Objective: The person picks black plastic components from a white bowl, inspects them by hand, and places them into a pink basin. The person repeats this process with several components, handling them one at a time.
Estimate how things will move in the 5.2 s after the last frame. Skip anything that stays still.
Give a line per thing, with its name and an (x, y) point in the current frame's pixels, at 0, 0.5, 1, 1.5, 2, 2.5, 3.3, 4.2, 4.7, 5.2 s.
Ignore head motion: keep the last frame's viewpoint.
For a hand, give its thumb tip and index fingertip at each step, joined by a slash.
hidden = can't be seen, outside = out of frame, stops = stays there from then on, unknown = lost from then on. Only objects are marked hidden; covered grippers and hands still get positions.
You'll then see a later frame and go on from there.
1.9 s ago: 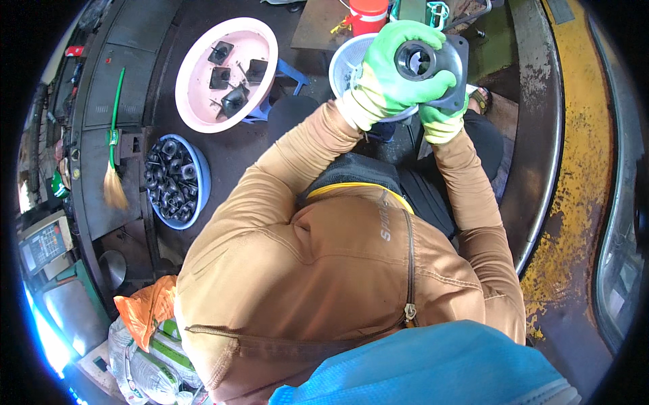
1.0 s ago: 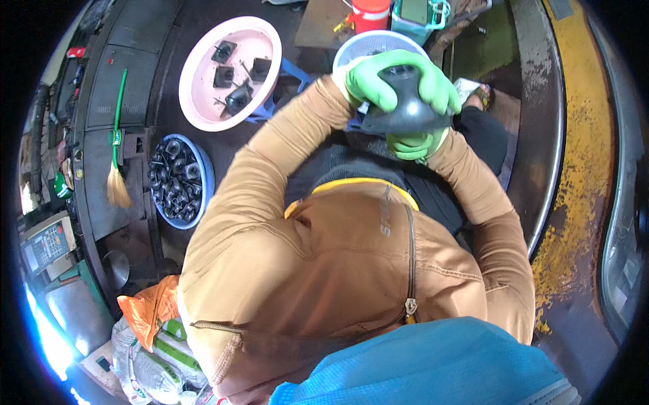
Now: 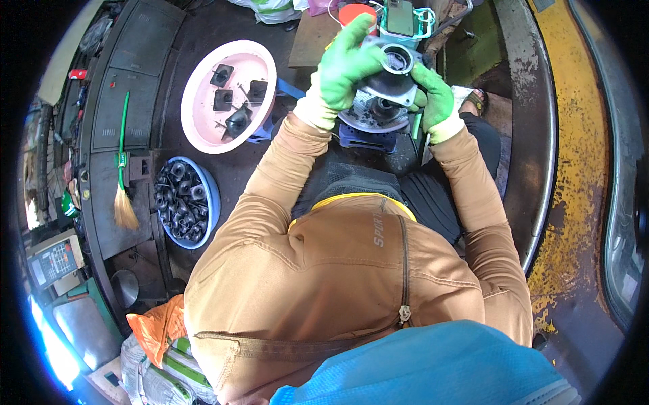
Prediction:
black plastic horn-shaped part: (390, 71) (367, 71) (363, 97) (361, 89) (360, 78) (361, 66) (359, 61) (357, 86) (355, 79) (364, 61)
black and green trimming knife: (421, 99) (428, 66) (402, 96) (400, 98) (393, 97) (391, 103) (394, 93) (386, 101) stops
left hand: (368, 47)/(375, 26) (343, 49)/(375, 49) (345, 56)/(386, 70) (347, 57)/(384, 68) (345, 57)/(362, 42) (363, 66)/(356, 27) (329, 56)/(337, 29) (343, 71)/(366, 53) (345, 73)/(351, 33) (366, 82)/(350, 20)
right hand: (415, 65)/(401, 57) (408, 65)/(416, 52) (403, 92)/(393, 77) (399, 94)/(391, 77) (392, 89)/(388, 75) (384, 96)/(379, 81) (392, 85)/(383, 77) (392, 98)/(384, 82) (388, 101)/(378, 86) (379, 97)/(369, 89)

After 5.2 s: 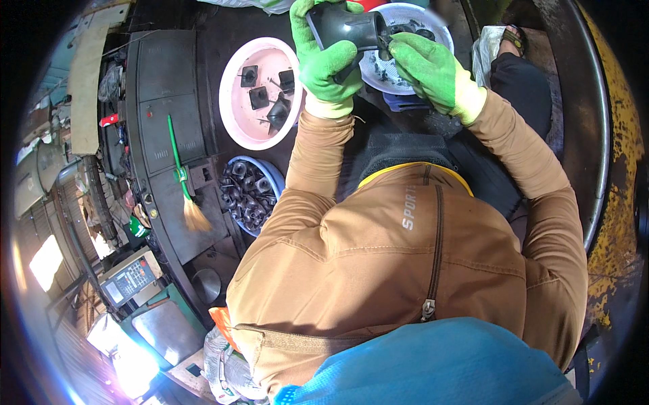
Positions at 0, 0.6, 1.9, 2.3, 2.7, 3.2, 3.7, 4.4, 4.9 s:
black plastic horn-shaped part: (345, 30) (366, 34) (275, 71) (240, 154) (336, 190) (223, 220) hidden hidden hidden
black and green trimming knife: (402, 63) (430, 100) (457, 35) (462, 30) (477, 37) (490, 43) (477, 31) (496, 30) (488, 27)
left hand: (355, 52)/outside (387, 63)/(355, 24) (251, 86)/(242, 62) (234, 165)/(230, 160) (342, 196)/(339, 196) (242, 205)/(237, 207) (344, 159)/(345, 161) (325, 75)/(314, 71) (399, 39)/(390, 17)
right hand: (390, 59)/(381, 53) (403, 46)/(389, 67) outside/(433, 11) outside/(442, 11) (464, 6)/(458, 19) (476, 8)/(472, 19) outside/(450, 3) outside outside

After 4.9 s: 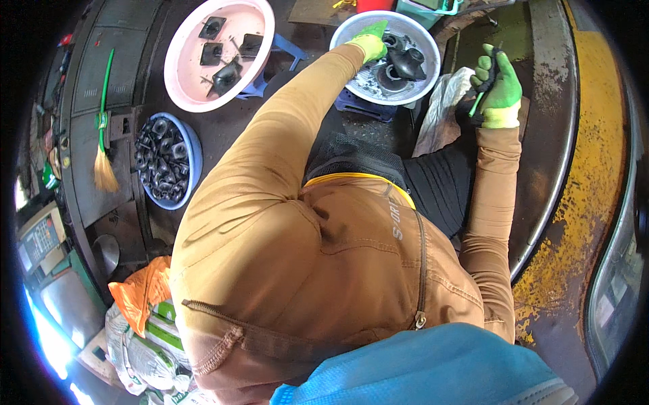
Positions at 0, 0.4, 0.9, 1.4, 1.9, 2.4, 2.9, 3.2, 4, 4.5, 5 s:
black plastic horn-shaped part: (394, 45) (370, 24) (436, 61) (433, 78) (440, 73) (449, 75) (428, 95) (415, 104) (443, 86) (421, 124) (443, 77)
black and green trimming knife: (487, 79) (466, 70) hidden hidden hidden hidden hidden hidden hidden hidden hidden
left hand: (385, 47)/(386, 24) (374, 33)/(368, 7) (451, 80)/(439, 36) (443, 100)/(450, 62) (430, 93)/(470, 53) (458, 103)/(462, 58) (432, 121)/(454, 86) (397, 132)/(448, 114) (451, 111)/(466, 73) (408, 157)/(447, 134) (452, 103)/(457, 59)
right hand: (500, 54)/(485, 49) (471, 46)/(460, 44) (419, 58)/(414, 38) (404, 101)/(404, 65) (410, 84)/(416, 53) (421, 83)/(422, 43) (413, 109)/(406, 73) (393, 107)/(387, 70) (407, 102)/(416, 60) (400, 130)/(391, 89) (435, 72)/(433, 39)

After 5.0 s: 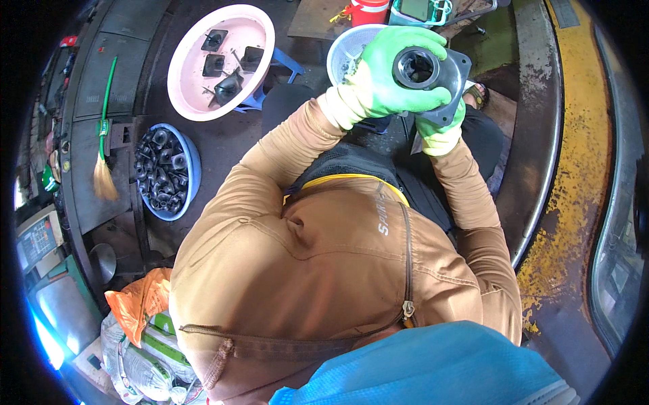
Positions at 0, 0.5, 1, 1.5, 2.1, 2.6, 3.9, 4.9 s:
black plastic horn-shaped part: (430, 79) (418, 110) (437, 61) (428, 95) (339, 13) (404, 49) (376, 62) (371, 49)
black and green trimming knife: hidden hidden hidden hidden (444, 80) (443, 78) (416, 86) (408, 86)
left hand: (439, 101)/(441, 61) (417, 132)/(440, 100) (434, 92)/(446, 33) (431, 117)/(447, 84) outside (378, 18)/(389, 8) (356, 51)/(367, 34) (354, 45)/outside
right hand: (423, 75)/(421, 46) (394, 136)/(387, 85) (412, 67)/(422, 38) (403, 118)/(402, 72) (460, 49)/(426, 54) (434, 56)/(429, 44) (406, 84)/(408, 67) (404, 76)/(396, 66)

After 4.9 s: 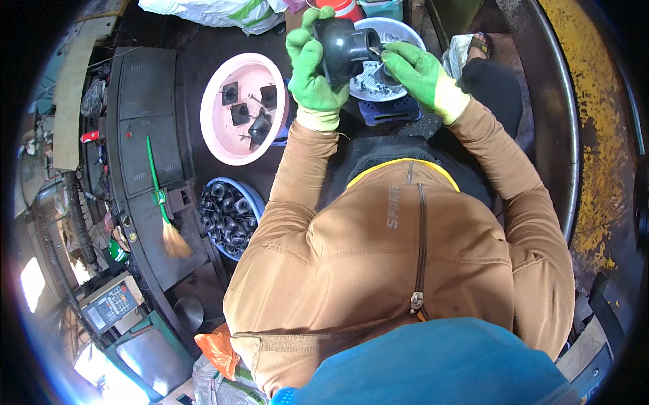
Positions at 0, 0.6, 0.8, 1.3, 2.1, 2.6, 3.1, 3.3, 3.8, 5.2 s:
black plastic horn-shaped part: (343, 49) (362, 80) (360, 77) (343, 72) (288, 78) (268, 202) hidden hidden hidden hidden
black and green trimming knife: (393, 63) (397, 81) (398, 79) (392, 74) (425, 60) (425, 79) (372, 105) (393, 89) (421, 84) hidden
left hand: (327, 52)/(303, 17) (335, 66)/(371, 46) (339, 69)/(359, 36) (337, 72)/(329, 27) (265, 86)/(259, 57) (273, 206)/(269, 208) (269, 134)/(262, 112) (406, 115)/(408, 76) (438, 74)/(452, 71) unknown
right hand: (383, 57)/(376, 52) (403, 80)/(388, 62) (404, 77)/(390, 61) (390, 82)/(382, 70) (427, 22)/(407, 27) (408, 51)/(399, 57) (359, 76)/(349, 78) (394, 86)/(389, 68) unknown

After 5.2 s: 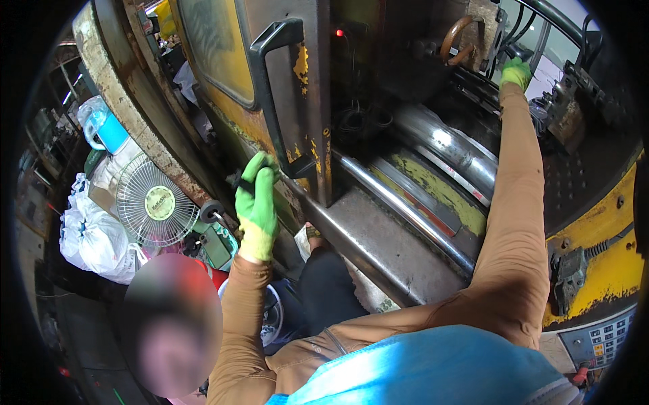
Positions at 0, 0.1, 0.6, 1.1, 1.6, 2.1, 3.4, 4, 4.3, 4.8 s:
black plastic horn-shaped part: (517, 53) (524, 53) (226, 274) (198, 363) (175, 358) stops
black and green trimming knife: (244, 183) (237, 210) (218, 279) (196, 384) (223, 338) (254, 343) (258, 353) stops
yellow sliding machine door with window: (243, 71) (243, 71) (243, 71) (243, 82) (251, 93) (333, 141) (438, 154) stops
left hand: (263, 174)/(261, 159) (256, 191)/(253, 177) (235, 277)/(238, 269) (204, 375)/(203, 376) (210, 331)/(216, 324) (239, 334)/(241, 329) (246, 345)/(248, 343) stops
right hand: (512, 57)/(513, 60) (520, 56)/(523, 63) (293, 250)/(266, 252) (291, 111)/(301, 98) (335, 150)/(373, 129) (317, 159)/(309, 139) (503, 187)/(554, 172) (500, 183)/(546, 166) stops

